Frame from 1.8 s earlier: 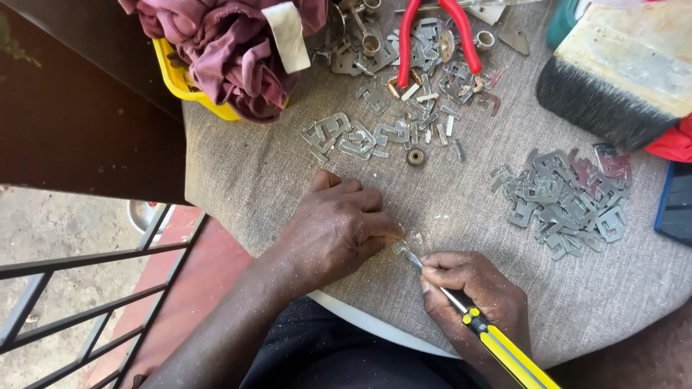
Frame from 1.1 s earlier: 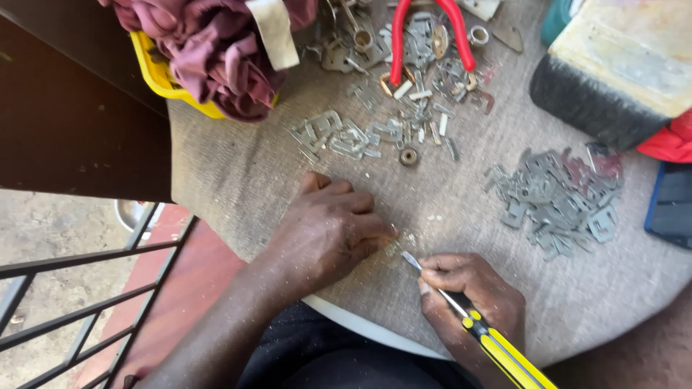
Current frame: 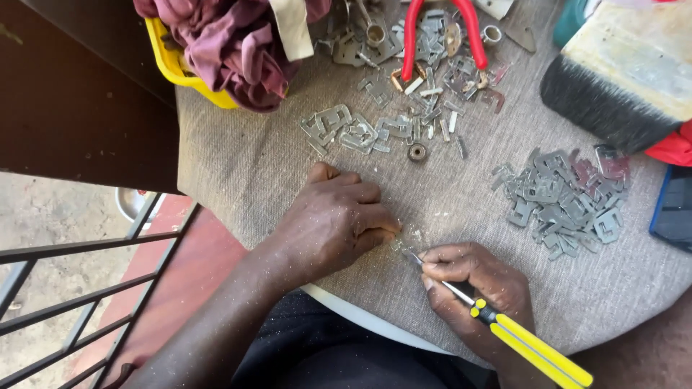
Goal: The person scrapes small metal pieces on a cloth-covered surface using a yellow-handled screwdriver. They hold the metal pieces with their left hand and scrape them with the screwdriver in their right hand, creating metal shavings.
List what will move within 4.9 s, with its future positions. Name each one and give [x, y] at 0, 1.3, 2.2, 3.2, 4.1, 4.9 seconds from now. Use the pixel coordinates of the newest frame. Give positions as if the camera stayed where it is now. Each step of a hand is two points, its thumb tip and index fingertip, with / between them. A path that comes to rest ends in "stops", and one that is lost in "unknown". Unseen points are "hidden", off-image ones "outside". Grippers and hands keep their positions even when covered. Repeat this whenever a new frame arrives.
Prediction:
yellow-handled screwdriver: [495, 320] [502, 277] [492, 281] [502, 287] [499, 279] [492, 280]
right hand: [425, 284]/[425, 277] [426, 269]/[426, 263] [417, 273]/[415, 268] [424, 271]/[425, 268] [421, 263]/[422, 258] [415, 260]/[414, 257]

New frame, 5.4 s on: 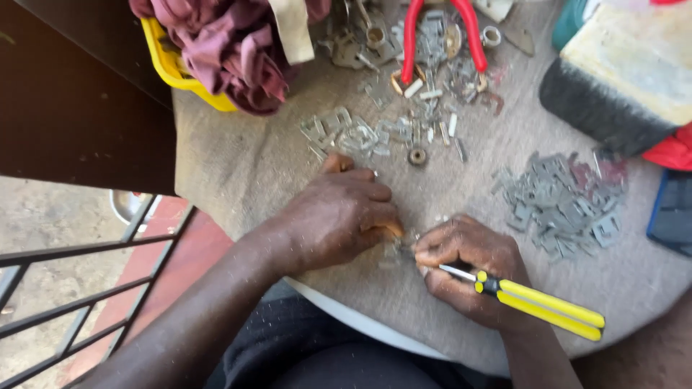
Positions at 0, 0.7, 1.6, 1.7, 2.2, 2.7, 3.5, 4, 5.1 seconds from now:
yellow-handled screwdriver: [500, 290] [493, 290] [490, 299] [501, 300] [482, 331] [457, 333] [462, 330] [498, 326] [508, 330]
small flat notched metal piece: [394, 254] [392, 255] [392, 255] [392, 256] [396, 260] [396, 253] [400, 253] [397, 261] [408, 249]
left hand: [391, 235]/[390, 239] [395, 236]/[395, 238] [393, 232]/[393, 239] [392, 234]/[394, 237] [387, 264]/[380, 256] [391, 257]/[380, 263] [394, 258]/[378, 265] [417, 267]/[386, 266] [397, 257]/[393, 254]
right hand: [421, 267]/[423, 262] [413, 272]/[413, 268] [410, 267]/[416, 270] [420, 269]/[425, 271] [415, 273]/[424, 273] [409, 267]/[414, 273] [410, 263]/[418, 268] [429, 266]/[435, 265] [437, 278]/[443, 280]

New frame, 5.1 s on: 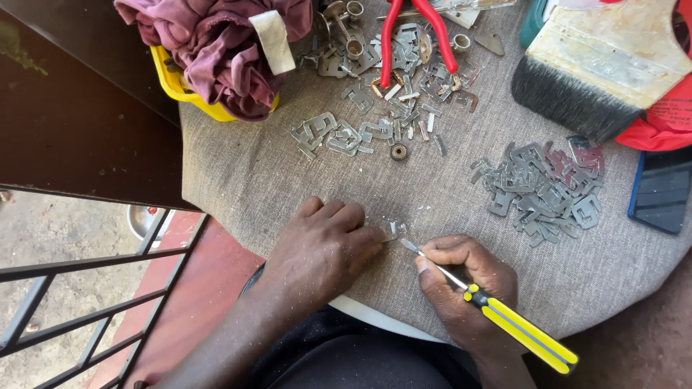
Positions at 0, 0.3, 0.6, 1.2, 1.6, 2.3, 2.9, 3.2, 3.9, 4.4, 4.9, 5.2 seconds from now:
yellow-handled screwdriver: [486, 304] [480, 294] [483, 295] [460, 288] [460, 288] [458, 282] [463, 288] [464, 281] [461, 288] [468, 289] [454, 277] [455, 282]
left hand: [381, 242]/[378, 241] [383, 232]/[372, 232] [385, 231]/[369, 243] [385, 239]/[378, 238] [383, 236]/[375, 241] [381, 233]/[373, 241] [381, 235]/[369, 244] [383, 238]/[372, 244] [381, 234]/[372, 239] [381, 233]/[370, 240] [380, 236]/[369, 241] [374, 229]/[360, 239]
right hand: [419, 260]/[424, 262] [416, 253]/[423, 247] [417, 258]/[421, 253] [405, 244]/[409, 243] [405, 244]/[409, 243] [399, 241]/[404, 239] [407, 243]/[410, 241] [407, 241]/[409, 238] [403, 246]/[408, 244] [411, 246]/[415, 244] [400, 237]/[401, 232] [399, 239]/[402, 237]

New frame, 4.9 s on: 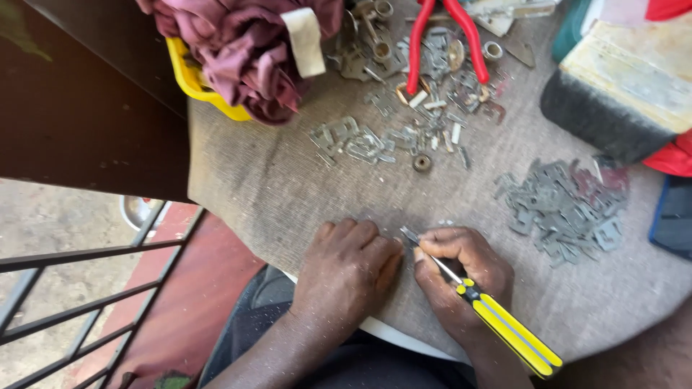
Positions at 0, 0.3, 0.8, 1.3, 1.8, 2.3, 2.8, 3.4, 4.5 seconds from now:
yellow-handled screwdriver: [478, 299] [480, 305] [493, 320] [487, 317] [538, 334] [538, 332] [525, 330] [536, 334] [530, 326]
small flat notched metal piece: [408, 241] [404, 239] [411, 247] [412, 246] [405, 247] [412, 255] [397, 235] [409, 251] hidden
left hand: [400, 250]/[388, 255] [395, 243]/[379, 252] [403, 249]/[392, 254] [402, 248]/[384, 259] [403, 257]/[393, 242] [403, 253]/[391, 264] [392, 249]/[374, 267] [415, 278]/[409, 246] [408, 272]/[409, 262]
right hand: [421, 252]/[423, 247] [420, 255]/[425, 253] [429, 269]/[434, 271] [427, 263]/[432, 264] [476, 264]/[482, 265] [473, 260]/[485, 264] [453, 265]/[463, 267] [466, 268]/[474, 265] [461, 266]/[467, 264]

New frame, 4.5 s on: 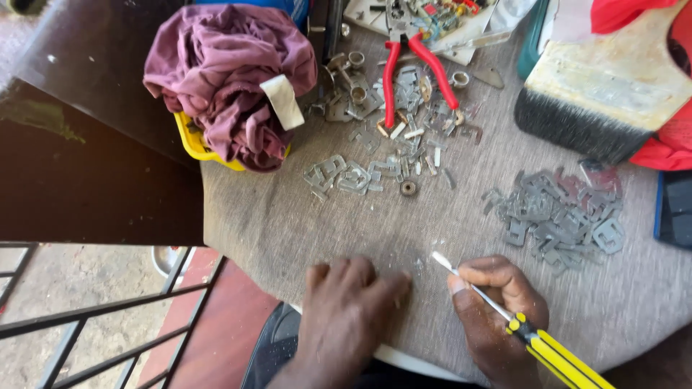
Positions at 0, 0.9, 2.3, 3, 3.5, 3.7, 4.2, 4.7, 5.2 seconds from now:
yellow-handled screwdriver: [530, 336] [533, 336] [541, 338] [582, 378] [554, 359] [553, 362] [553, 365] [513, 360] [486, 339]
left hand: [403, 291]/[403, 282] [387, 275]/[375, 239] [386, 258]/[372, 240] [458, 243]/[486, 230] [336, 178]/[343, 155] [355, 186]/[364, 171] [362, 184]/[371, 185] [395, 259]/[394, 246] [395, 261]/[386, 263]
right hand: [456, 281]/[461, 279] [458, 278]/[466, 275] [468, 280]/[473, 277] [538, 311]/[549, 311] [500, 289]/[514, 294] [497, 287]/[509, 289] [490, 288]/[500, 290] [442, 303]/[452, 305] [423, 288]/[434, 291]

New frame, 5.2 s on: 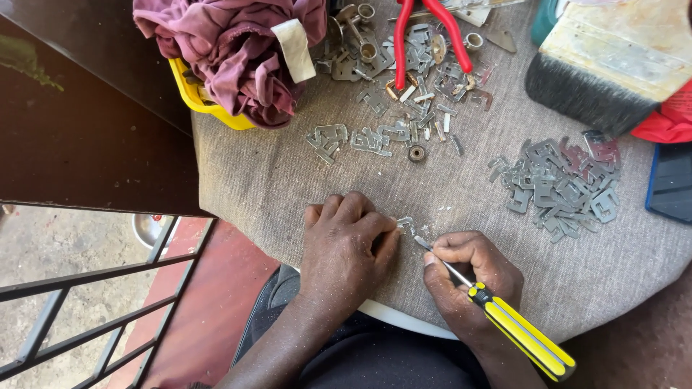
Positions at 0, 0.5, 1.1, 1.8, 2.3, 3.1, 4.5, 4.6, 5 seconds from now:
yellow-handled screwdriver: [489, 303] [482, 301] [485, 292] [487, 298] [489, 295] [481, 289] [518, 295] [524, 303] [537, 299]
small flat hooked metal piece: [405, 226] [405, 223] [406, 223] [407, 224] [405, 221] [405, 221] [403, 234] [403, 238] [402, 245]
left hand: [400, 229]/[390, 231] [402, 228]/[389, 235] [401, 227]/[389, 236] [400, 227]/[388, 239] [399, 228]/[389, 236] [398, 225]/[386, 235] [395, 235]/[397, 234] [393, 237]/[389, 239] [398, 233]/[404, 206]
right hand: [427, 255]/[439, 257] [425, 250]/[433, 253] [424, 246]/[430, 249] [429, 249]/[436, 251] [427, 247]/[436, 250] [424, 241]/[430, 243] [445, 242]/[456, 245] [451, 246]/[460, 248] [465, 240]/[479, 244]

